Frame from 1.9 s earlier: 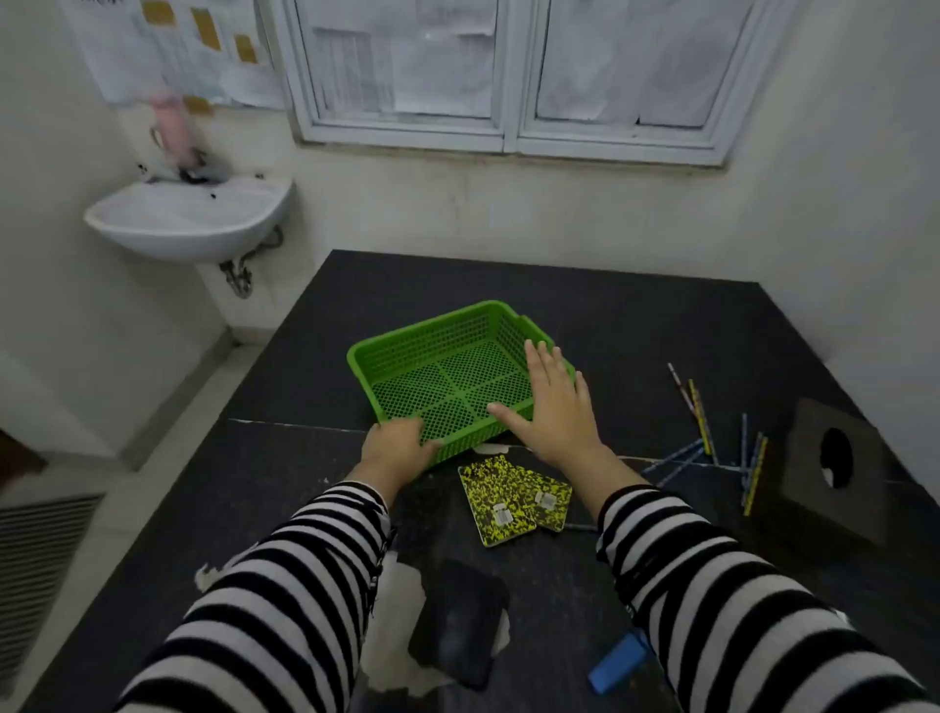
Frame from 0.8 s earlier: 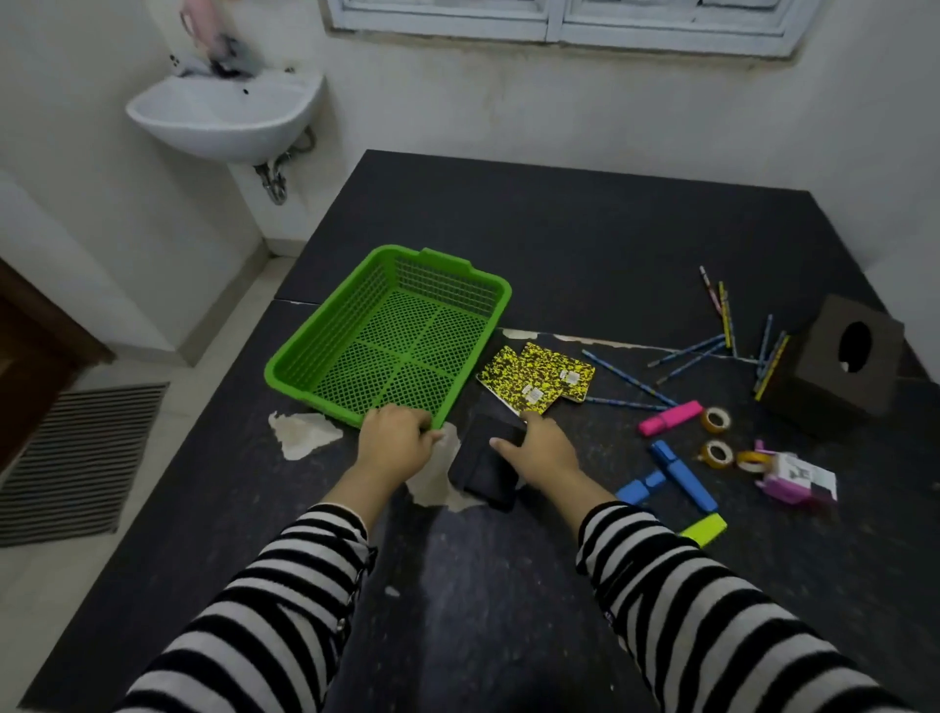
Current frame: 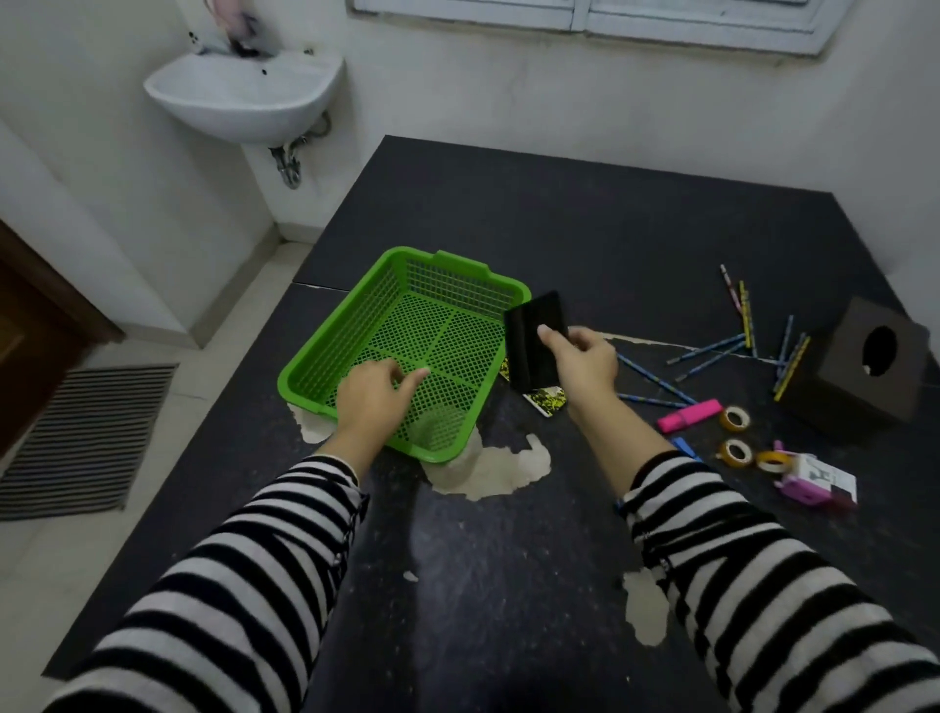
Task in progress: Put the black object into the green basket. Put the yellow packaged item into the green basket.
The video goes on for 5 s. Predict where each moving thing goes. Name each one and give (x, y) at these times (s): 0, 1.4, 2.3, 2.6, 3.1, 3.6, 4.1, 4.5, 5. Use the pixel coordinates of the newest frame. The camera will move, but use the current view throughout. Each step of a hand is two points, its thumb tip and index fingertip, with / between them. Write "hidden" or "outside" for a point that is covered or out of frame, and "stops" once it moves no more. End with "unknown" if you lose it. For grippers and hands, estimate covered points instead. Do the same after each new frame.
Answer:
black hole punch: (535, 343) (433, 361) (466, 337) (476, 330) stops
yellow patterned notepad: (543, 397) (543, 397) (543, 397) (553, 376) (553, 368) (536, 286) (414, 362) (415, 351) (410, 345)
left hand: (429, 365)/(397, 385) (363, 353)/(328, 342) (388, 368)/(334, 333) (396, 374)/(337, 333) (397, 373)/(336, 334) (387, 351)/(342, 341) (371, 347)/(344, 339) stops
right hand: (540, 328)/(548, 340) (443, 393)/(448, 350) (477, 339)/(491, 327) (549, 363)/(563, 350) (530, 388)/(559, 338) (552, 268)/(566, 273) (430, 374)/(430, 355) (404, 383)/(404, 361) (400, 377)/(393, 353)

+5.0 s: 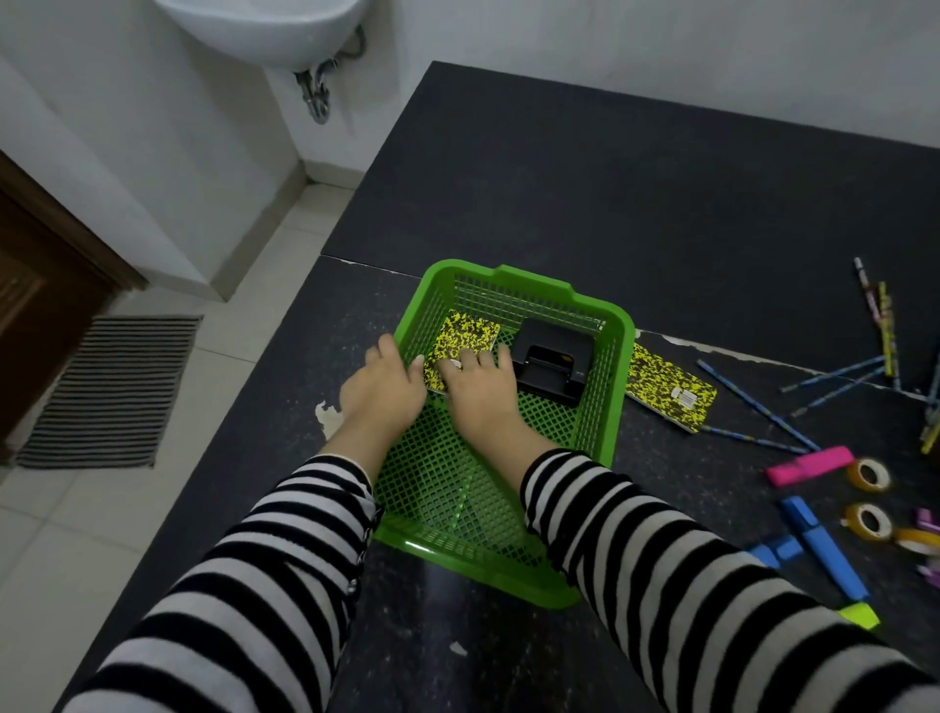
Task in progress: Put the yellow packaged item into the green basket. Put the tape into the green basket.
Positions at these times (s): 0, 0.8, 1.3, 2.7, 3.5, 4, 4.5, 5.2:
yellow patterned notepad: (463, 348) (485, 363) (485, 363) hidden hidden hidden hidden hidden
yellow patterned notepad: (671, 388) (671, 388) (670, 391) (495, 360) stops
orange tape roll: (867, 522) (867, 522) (867, 522) (867, 522) (867, 522) (867, 522) (864, 513) (514, 342)
left hand: (416, 356)/(388, 348) (440, 359)/(378, 333) (470, 366)/(403, 341) (442, 371)/(414, 348) (451, 382)/(414, 346) (693, 438)/(664, 389) (721, 459)/(681, 412) (431, 361)/(409, 343)
right hand: (450, 391)/(442, 359) (597, 328)/(590, 316) (634, 415)/(665, 366) (482, 428)/(462, 366) (494, 389)/(505, 340) (807, 479)/(831, 448) (865, 534)/(851, 517) (518, 349)/(523, 330)

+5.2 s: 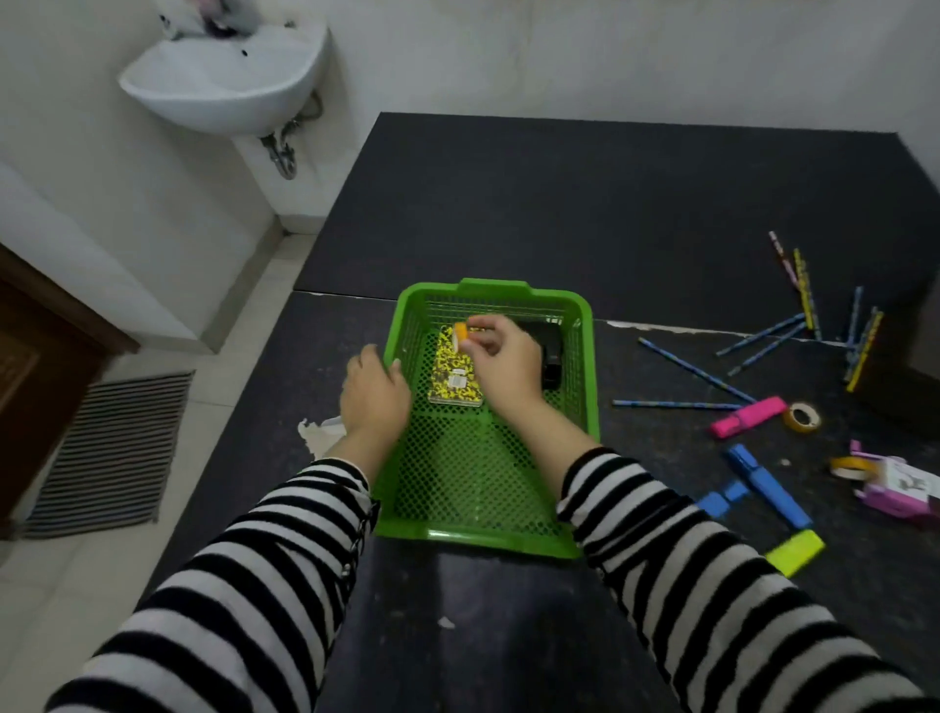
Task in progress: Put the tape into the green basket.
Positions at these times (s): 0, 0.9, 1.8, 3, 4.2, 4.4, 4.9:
orange tape roll: (461, 337) (431, 333) stops
orange tape roll: (802, 418) (802, 418) hidden (426, 364) (420, 355) stops
orange tape roll: (852, 469) (852, 469) (852, 469) (852, 469) (852, 469) (806, 448) (686, 394)
left hand: (391, 363)/(371, 351) (395, 344)/(387, 337) (612, 362)/(587, 334) (390, 363)/(383, 363) (572, 369)/(548, 338) (632, 381)/(608, 348) (647, 394)/(622, 361)
right hand: (465, 342)/(467, 325) (456, 330)/(450, 310) (783, 429)/(803, 400) (424, 363)/(426, 354) (702, 392)/(706, 374) (790, 443)/(802, 411) (846, 446)/(832, 427)

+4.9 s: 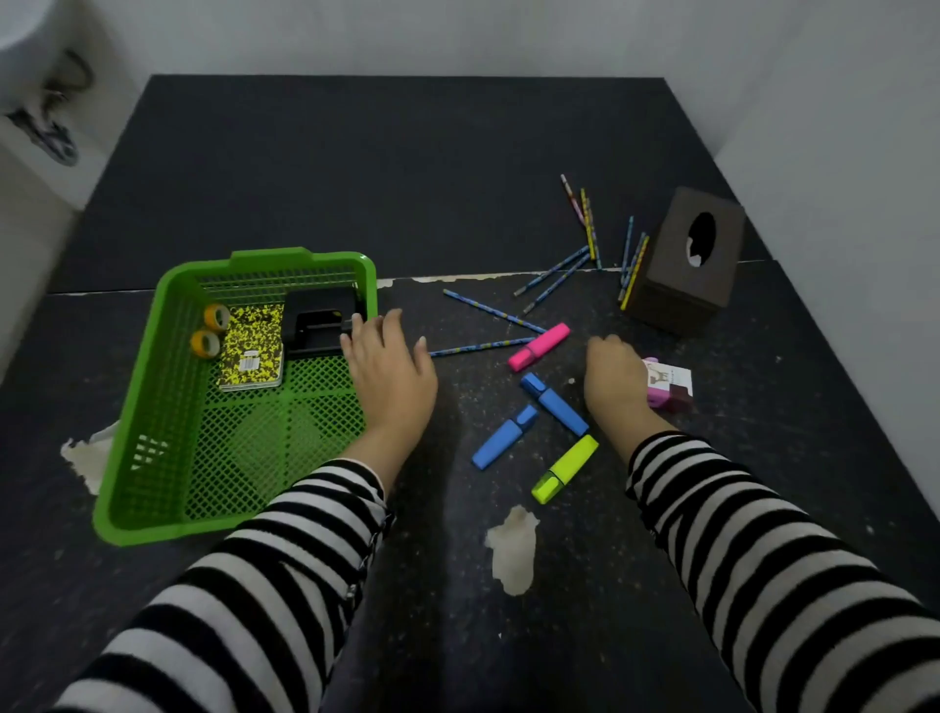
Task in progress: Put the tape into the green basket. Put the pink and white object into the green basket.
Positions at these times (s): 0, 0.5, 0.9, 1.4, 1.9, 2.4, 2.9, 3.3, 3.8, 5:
orange tape roll: (459, 333) (310, 295) (206, 373) stops
pink and white pencil sharpener: (667, 384) (667, 384) (667, 384) (667, 384) (667, 384) (667, 384) (639, 375) (600, 359) (430, 317) (314, 362)
left hand: (417, 340)/(393, 313) (244, 352)/(209, 326) (140, 392)/(117, 378) (136, 394)/(144, 396) (267, 351)/(244, 320) (464, 351)/(445, 319) (489, 375)/(467, 349) (471, 373)/(450, 348) (325, 375)/(308, 345) (149, 387)/(129, 364)
right hand: (605, 356)/(598, 342) (289, 299)/(314, 289) (199, 384)/(212, 368) (202, 377)/(208, 361) (323, 320)/(316, 295) (552, 347)/(552, 320) (618, 385)/(643, 360) (584, 364)/(626, 350) (408, 332)/(445, 297) (293, 354)/(294, 339)

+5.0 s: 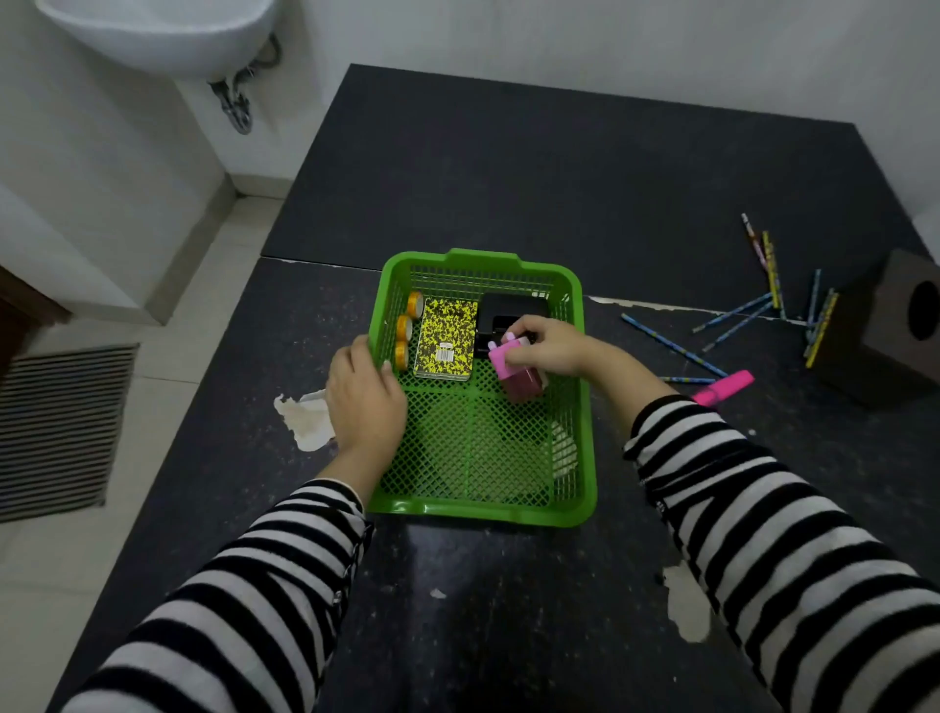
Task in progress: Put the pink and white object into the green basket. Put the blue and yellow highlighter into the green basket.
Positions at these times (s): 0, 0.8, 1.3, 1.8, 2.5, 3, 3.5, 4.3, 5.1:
pink and white pencil sharpener: (517, 368) (511, 375) (527, 367) (524, 372) (502, 357) stops
blue highlighter: (737, 450) (737, 450) (737, 450) (737, 450) (737, 450) (737, 450) (737, 450) (698, 346) (419, 388)
left hand: (383, 366)/(366, 340) (394, 368)/(364, 343) (396, 366)/(366, 342) (394, 368)/(364, 342) (401, 370)/(368, 345) (404, 370)/(368, 344) (483, 359)/(454, 329) (522, 382)/(499, 352) (374, 362)/(374, 376)
right hand: (507, 358)/(504, 343) (527, 382)/(495, 351) (516, 346)/(543, 321) (509, 401)/(517, 355) (508, 372)/(512, 340) (495, 380)/(501, 328) (619, 331)/(623, 324) (683, 345)/(694, 329) (444, 400)/(432, 381)

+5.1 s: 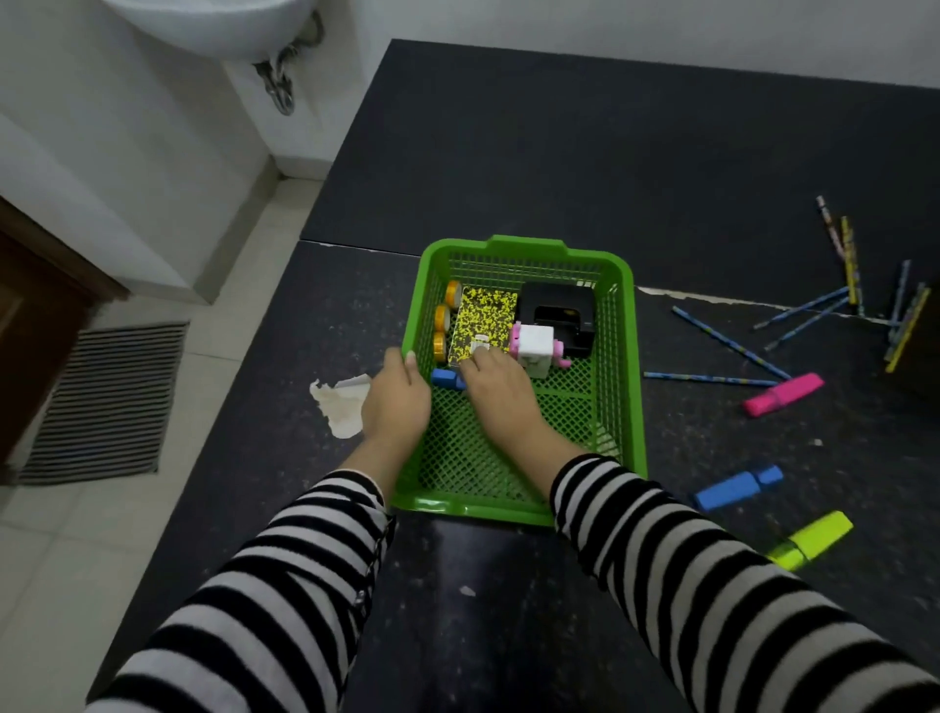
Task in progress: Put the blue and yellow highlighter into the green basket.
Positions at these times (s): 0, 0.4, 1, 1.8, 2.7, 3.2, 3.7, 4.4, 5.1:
blue highlighter: (452, 379) (449, 378) (473, 383) stops
blue highlighter: (737, 488) (737, 488) (737, 488) (680, 297) (456, 396) (462, 399) (503, 422) stops
yellow highlighter: (811, 541) (811, 541) (811, 541) (811, 541) (811, 541) (811, 541) (811, 541) (757, 366) (594, 376)
left hand: (407, 353)/(406, 366) (406, 353)/(405, 368) (509, 345)/(483, 315) (449, 355)/(423, 330) (403, 353)/(402, 349) (410, 360)/(389, 334) (591, 374)/(568, 335) (527, 386)/(498, 350) (466, 364)/(447, 330)
right hand: (477, 394)/(466, 373) (476, 386)/(463, 366) (707, 404)/(746, 405) (636, 290)/(651, 246) (478, 412)/(478, 398) (459, 390)/(467, 374) (754, 458)/(779, 442) (721, 370)/(732, 345) (580, 414)/(580, 386)

